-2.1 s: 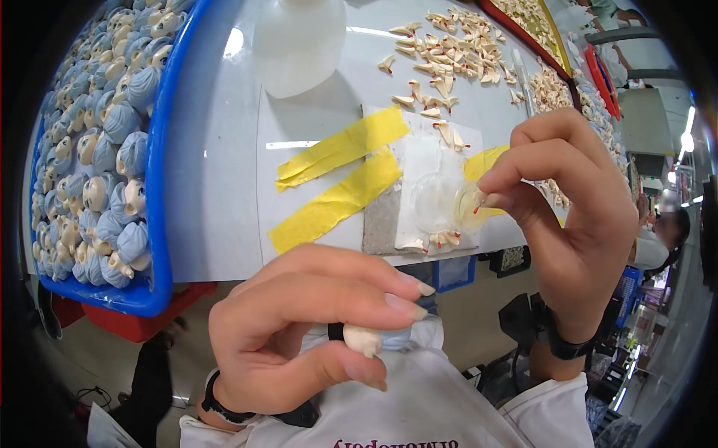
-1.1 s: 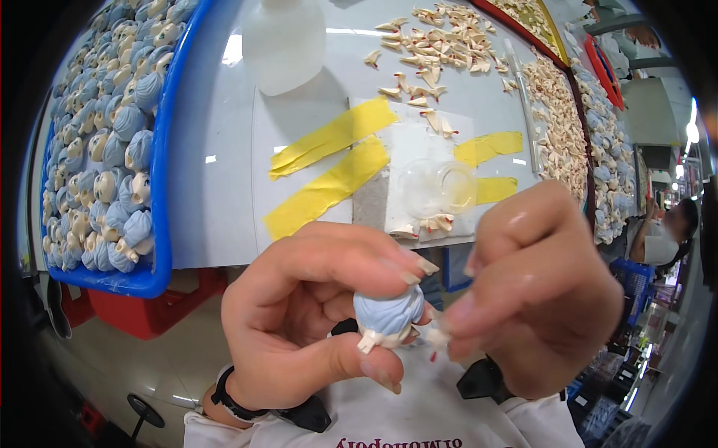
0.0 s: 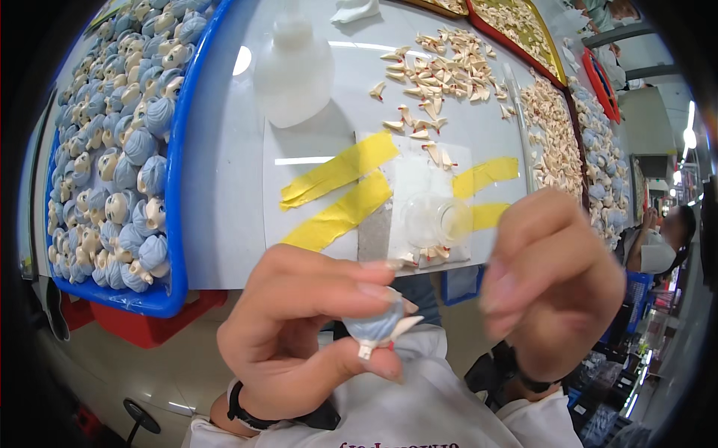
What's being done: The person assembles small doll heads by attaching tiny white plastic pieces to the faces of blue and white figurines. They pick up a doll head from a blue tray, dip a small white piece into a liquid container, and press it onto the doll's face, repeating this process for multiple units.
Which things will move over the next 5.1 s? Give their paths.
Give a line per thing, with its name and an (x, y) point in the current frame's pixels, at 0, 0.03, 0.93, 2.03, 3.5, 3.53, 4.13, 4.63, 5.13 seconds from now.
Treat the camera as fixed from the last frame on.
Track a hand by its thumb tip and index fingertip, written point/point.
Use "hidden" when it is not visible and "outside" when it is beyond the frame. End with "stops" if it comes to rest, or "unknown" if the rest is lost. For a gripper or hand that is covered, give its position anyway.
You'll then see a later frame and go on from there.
blue-haired doll head: (374, 325) (373, 326) (318, 298) (369, 351) (406, 332) (408, 333) (403, 338) (624, 185) hidden
white pointed ear piece with red tip: (405, 327) (406, 328) (337, 306) (379, 346) hidden hidden hidden hidden hidden
white pointed ear piece with red tip: hidden hidden hidden (582, 268) (450, 334) (444, 344) (423, 339) hidden hidden
left hand: (399, 384)/(347, 298) (399, 383)/(350, 297) (371, 364)/(311, 255) (392, 388)/(362, 372) (432, 388)/(395, 286) (432, 391)/(395, 288) (436, 385)/(391, 307) (182, 285)/(146, 227) (49, 215)/(42, 180)
right hand: (487, 306)/(514, 278) (471, 314)/(501, 285) (511, 143)/(508, 133) (569, 282)/(586, 268) (449, 324)/(473, 317) (440, 338)/(464, 334) (428, 356)/(453, 323) (620, 187)/(621, 174) (624, 185)/(630, 176)

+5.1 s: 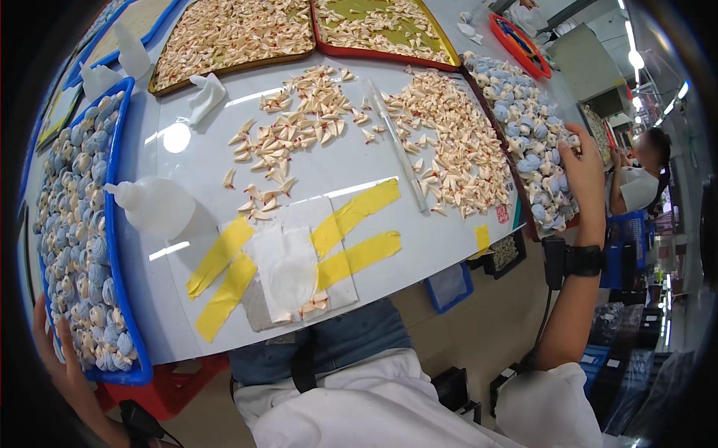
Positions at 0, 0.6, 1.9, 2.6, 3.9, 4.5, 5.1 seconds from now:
blue-haired doll head: hidden hidden hidden (73, 297) (235, 371) (234, 362) (290, 378)
white pointed ear piece with red tip: hidden hidden hidden hidden (358, 258) (303, 270) (299, 389)
left hand: (54, 324)/(42, 298) (80, 317)/(69, 291) (84, 310)/(76, 298) (70, 312)/(68, 297) (254, 400)/(226, 353) (261, 405)/(225, 336) (306, 409)/(270, 365)
right hand: (565, 142)/(570, 128) (553, 141)/(553, 132) (518, 176)/(517, 166) (502, 193)/(508, 184) (368, 261)/(368, 246) (323, 258)/(302, 253) (304, 377)/(303, 384)

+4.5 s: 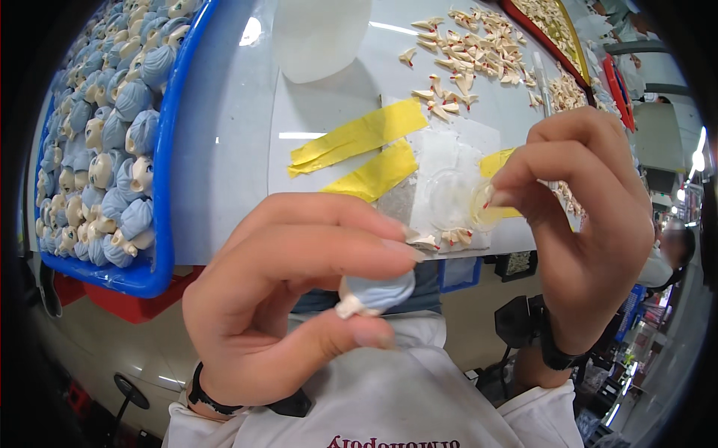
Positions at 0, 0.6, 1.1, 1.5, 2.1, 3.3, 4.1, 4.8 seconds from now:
blue-haired doll head: (377, 291) (437, 326) (347, 299) (332, 306) (345, 307) (362, 307) (415, 321) (433, 365)
white pointed ear piece with red tip: (490, 195) (462, 343) (378, 311) (361, 312) (369, 317) hidden hidden hidden
white pointed ear piece with red tip: hidden hidden hidden hidden (557, 85) (587, 228) (488, 218) (453, 366)
left hand: (405, 366)/(373, 246) (435, 370)/(423, 304) (399, 357)/(341, 262) (368, 335)/(339, 270) (372, 336)/(351, 274) (401, 355)/(365, 268) (429, 377)/(401, 298) (444, 425)/(394, 318)
right hand: (511, 192)/(520, 176) (452, 327)/(497, 335) (566, 136)/(577, 109) (503, 75)/(503, 60) (569, 95)/(566, 84) (579, 236)/(590, 217) (511, 215)/(520, 207) (445, 355)/(490, 370)

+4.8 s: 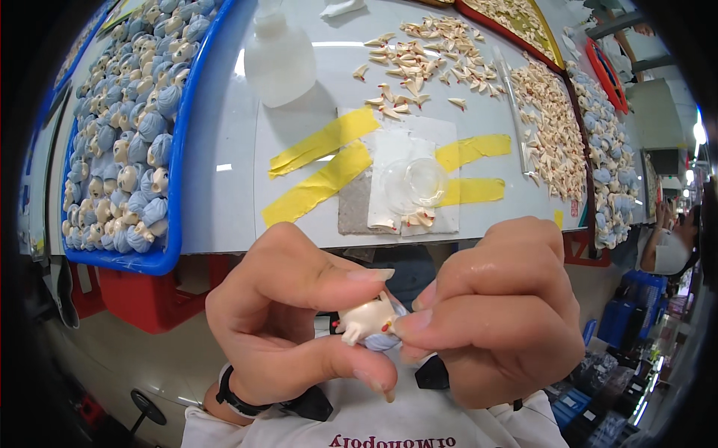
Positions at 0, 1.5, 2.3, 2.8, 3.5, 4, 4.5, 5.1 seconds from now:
left hand: (385, 387)/(338, 280) (344, 282)/(351, 270) (343, 275)/(369, 269) (72, 217)/(69, 203) (107, 204)/(83, 173) (97, 162)/(80, 155) (112, 159)/(98, 140) (119, 157)/(109, 131)
right hand: (394, 323)/(418, 325) (616, 155)/(625, 140) (612, 153)/(616, 143) (624, 147)/(623, 145) (615, 166)/(624, 149) (624, 166)/(634, 152) (630, 175)/(647, 156) (567, 148)/(569, 139)

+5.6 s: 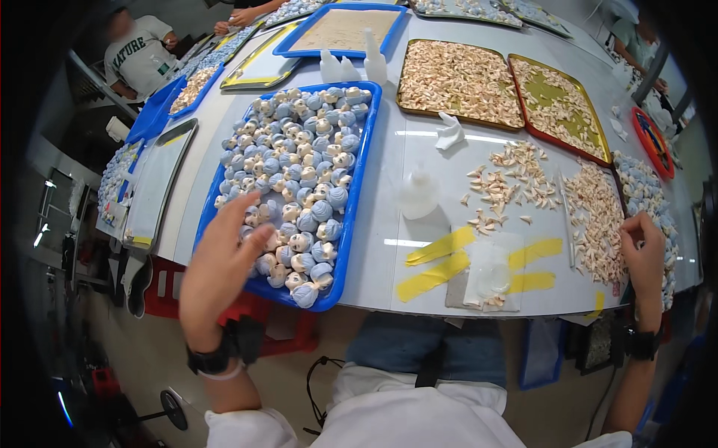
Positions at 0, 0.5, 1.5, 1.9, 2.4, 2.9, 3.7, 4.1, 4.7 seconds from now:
left hand: (263, 220)/(254, 195) (258, 142)/(252, 120) (269, 137)/(260, 146) (297, 98)/(281, 96) (321, 115)/(315, 100) (324, 169)/(323, 145) (352, 114)/(349, 107) (296, 181)/(308, 162) (271, 144)/(261, 142)
right hand: (628, 232)/(632, 232) (635, 248)/(637, 248) (617, 261)/(618, 257) (613, 273)/(615, 267) (604, 276)/(606, 271) (613, 288)/(616, 286) (622, 296)/(627, 292) (618, 292)/(622, 285) (622, 290)/(624, 286)

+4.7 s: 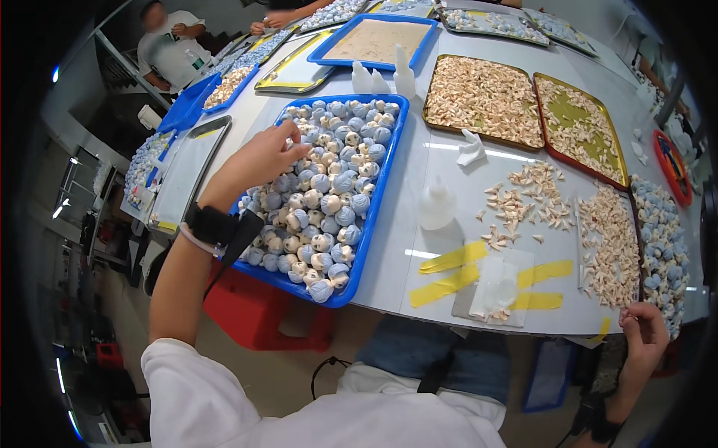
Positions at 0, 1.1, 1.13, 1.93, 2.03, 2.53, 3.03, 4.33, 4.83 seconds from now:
blue-haired doll head: hidden hidden hidden hidden hidden hidden (322, 192) (446, 322) (449, 326)
white pointed ear piece with red tip: hidden hidden hidden hidden hidden hidden (604, 317) (513, 303) (507, 286)
left hand: (306, 147)/(297, 144) (324, 231)/(315, 187) (320, 225)/(312, 183) (353, 237)/(353, 190) (345, 236)/(351, 193) (328, 210)/(338, 190) (315, 207)/(323, 194) (451, 354)/(450, 309) (456, 356)/(455, 306)
right hand: (630, 317)/(633, 314) (615, 310)/(619, 305) (615, 310)/(619, 305) (601, 314)/(606, 307) (603, 317)/(608, 310) (605, 320)/(611, 315) (605, 319)/(611, 315) (528, 297)/(530, 284) (523, 294)/(530, 283)

